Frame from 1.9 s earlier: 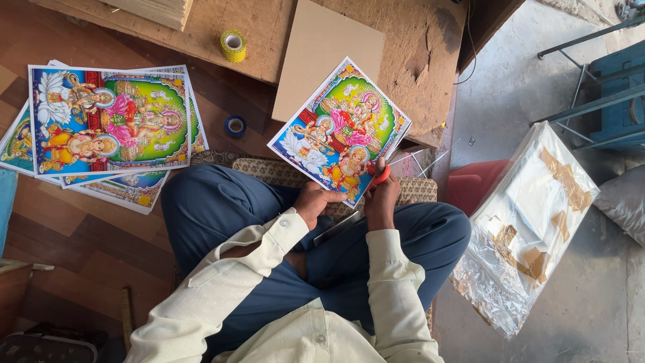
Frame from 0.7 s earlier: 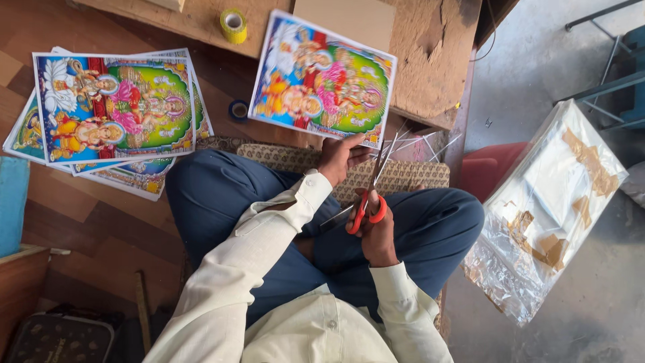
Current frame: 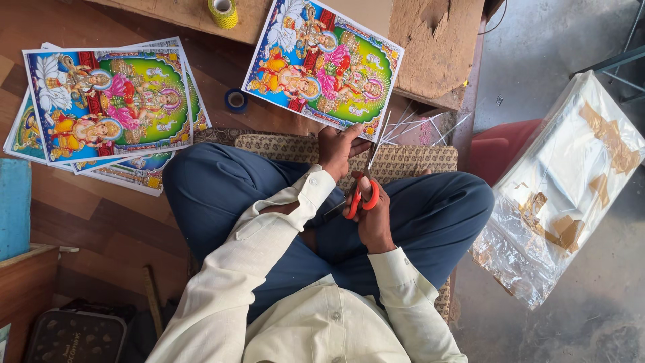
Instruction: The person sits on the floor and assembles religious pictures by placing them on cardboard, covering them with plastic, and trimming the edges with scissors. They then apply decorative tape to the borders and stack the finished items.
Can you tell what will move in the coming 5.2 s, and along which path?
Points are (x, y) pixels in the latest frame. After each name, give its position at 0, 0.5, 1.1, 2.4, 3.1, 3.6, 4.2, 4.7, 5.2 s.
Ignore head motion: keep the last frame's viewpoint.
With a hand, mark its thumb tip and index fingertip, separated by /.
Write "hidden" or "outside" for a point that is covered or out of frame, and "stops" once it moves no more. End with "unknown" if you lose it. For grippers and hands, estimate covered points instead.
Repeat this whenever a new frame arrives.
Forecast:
colorful deity picture: (324, 67) (324, 66) (326, 67) (335, 73) (338, 79) (336, 79) (337, 86) (326, 54) (322, 49)
orange-handled scissors: (367, 174) (366, 174) (366, 176) (382, 156) (387, 150) (386, 148) (391, 144) (393, 150) (367, 170)
left hand: (359, 126)/(358, 120) (360, 128)/(358, 119) (361, 128)/(361, 122) (368, 139)/(366, 136) (367, 144)/(364, 136) (366, 144)/(364, 137) (359, 150)/(359, 142) (288, 106)/(281, 103) (349, 114)/(350, 111)
right hand: (367, 178)/(352, 176) (363, 178)/(352, 175) (358, 181)/(353, 175) (385, 153)/(371, 165) (389, 147)/(375, 155) (389, 142)/(377, 151) (393, 136)/(381, 144) (388, 146)/(382, 158) (369, 174)/(352, 174)

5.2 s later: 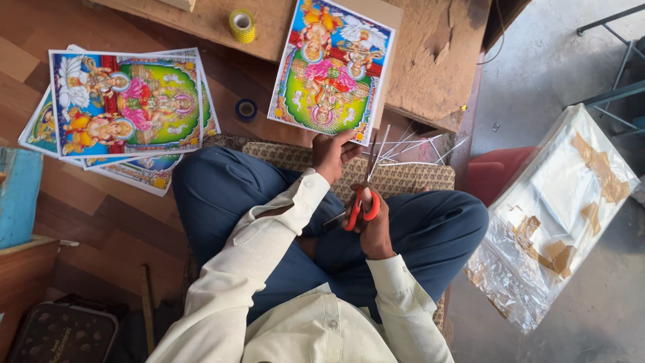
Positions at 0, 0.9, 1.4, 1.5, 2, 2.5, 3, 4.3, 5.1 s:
colorful deity picture: (331, 69) (335, 79) (336, 81) (336, 80) (348, 91) (349, 92) (354, 96) (351, 106) (350, 111)
orange-handled scissors: (367, 185) (361, 187) (361, 187) (361, 187) (367, 185) (370, 185) (377, 174) (387, 161) (391, 156)
left hand: (352, 130)/(353, 127) (354, 139)/(355, 134) (354, 140)/(355, 137) (354, 141)/(355, 136) (359, 153)/(360, 147) (360, 155)/(360, 148) (363, 159)/(363, 152) (361, 167)/(362, 158) (358, 173)/(360, 160)
right hand: (369, 188)/(352, 187) (357, 190)/(348, 186) (353, 193)/(348, 188) (352, 194)/(348, 188) (365, 187)/(354, 184) (364, 188)/(355, 184) (378, 172)/(367, 184) (389, 155)/(377, 162) (391, 149)/(383, 157)

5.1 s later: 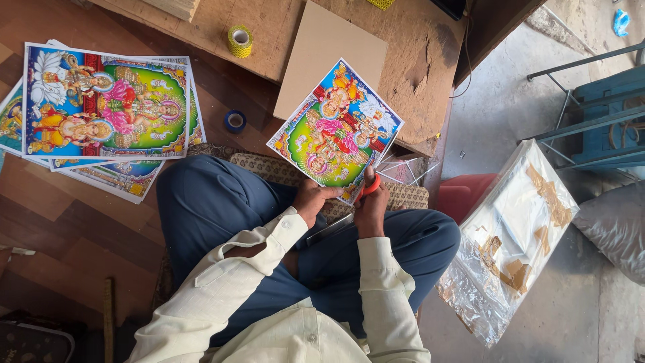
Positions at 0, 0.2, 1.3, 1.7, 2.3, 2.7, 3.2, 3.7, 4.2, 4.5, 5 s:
colorful deity picture: (336, 131) (334, 132) (313, 107) (338, 113) (333, 88) (325, 81) (335, 74) stops
orange-handled scissors: (371, 175) (374, 173) (370, 202) (315, 232) (309, 233) stops
left hand: (341, 190)/(343, 177) (339, 191)/(342, 179) (309, 165)/(305, 158) (301, 139)/(297, 117) (317, 81)/(313, 37) (293, 136)/(308, 107) (287, 122)/(290, 90) (291, 124)/(288, 93) (302, 129)/(297, 93) (300, 128)/(292, 96) (297, 119)/(288, 95)
right hand: (372, 169)/(364, 176) (375, 165)/(365, 174) (360, 199)/(359, 202) (313, 248)/(316, 225) (358, 157)/(376, 117) (346, 156)/(361, 129) (350, 149)/(359, 133) (348, 150)/(359, 131) (359, 147)/(372, 131) (361, 147)/(372, 134) (360, 146)/(368, 135)

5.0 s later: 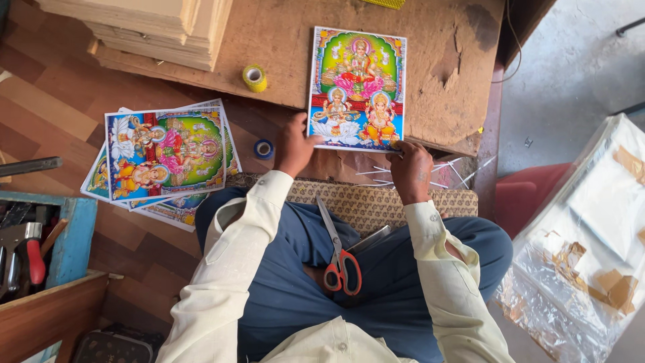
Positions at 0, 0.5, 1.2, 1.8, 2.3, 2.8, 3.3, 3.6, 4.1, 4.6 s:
taped bag of plastic sheets: (584, 237) (584, 237) (584, 237) (584, 237) (574, 272) (595, 263) (594, 247) (610, 248) (605, 249) (606, 253)
clear plastic sheet: hidden hidden hidden hidden hidden hidden hidden hidden (578, 266) (601, 323)
left hand: (321, 138)/(308, 116) (313, 130)/(311, 116) (286, 116)/(282, 119) (401, 227)/(401, 220) (487, 297)/(499, 295) (517, 297)/(516, 295) (520, 315)/(530, 312) (532, 310)/(540, 308) (537, 311)/(543, 306) (557, 301)/(551, 286)
right hand: (389, 155)/(397, 142) (389, 154)/(396, 141) (418, 204)/(439, 190) (515, 337)/(506, 333) (517, 337)/(511, 337) (513, 314)/(511, 313) (594, 242)/(599, 242) (620, 227)/(625, 225) (565, 269)/(570, 265) outside/(613, 360)

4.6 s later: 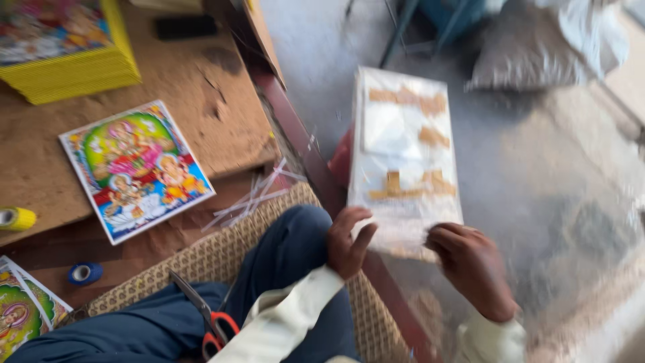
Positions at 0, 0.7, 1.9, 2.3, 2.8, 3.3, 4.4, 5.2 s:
colorful deity picture: (136, 169) (136, 169) (138, 158) (146, 160) (146, 158) (144, 159) (145, 161) (134, 165)
clear plastic sheet: (413, 217) (284, 75) (142, 159) (147, 160) (147, 159) (146, 160) (146, 160) (135, 165)
left hand: (374, 225)/(368, 216) (177, 232)/(185, 232) (139, 232)/(118, 209) (133, 234)/(119, 216) (141, 232)/(111, 214) (138, 231)/(112, 215) (137, 233)/(117, 221) (121, 238)/(106, 228)
right hand: (439, 245)/(433, 238) (341, 50)/(323, 36) (181, 219)/(161, 204) (222, 200)/(218, 176) (219, 196)/(219, 174) (216, 196)/(216, 175) (214, 198)/(214, 176) (202, 202)/(202, 184)

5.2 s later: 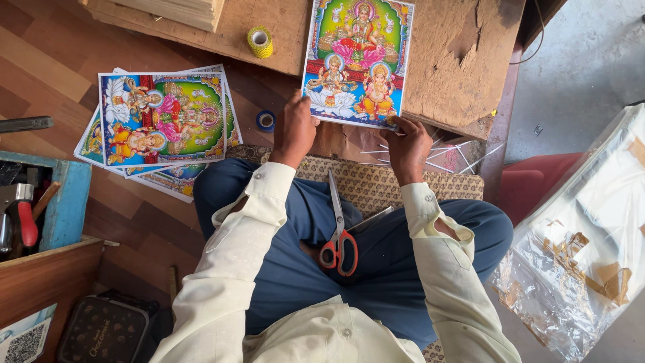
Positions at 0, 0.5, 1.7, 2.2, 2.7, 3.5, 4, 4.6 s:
orange-handled scissors: (340, 228) (340, 228) (340, 228) (340, 228) (340, 228) (344, 230) (369, 218) (429, 121)
left hand: (315, 118)/(312, 103) (316, 116)/(311, 98) (319, 118)/(315, 103) (335, 107)/(322, 85) (355, 86)/(368, 33) (358, 92)/(369, 36) (356, 90)/(367, 36) (363, 79)/(371, 67)
right hand: (383, 133)/(396, 116) (384, 131)/(397, 116) (388, 128)/(401, 113) (384, 126)/(398, 111) (385, 127)/(398, 113) (332, 264)/(347, 246) (376, 222)/(361, 225) (416, 133)/(418, 126)

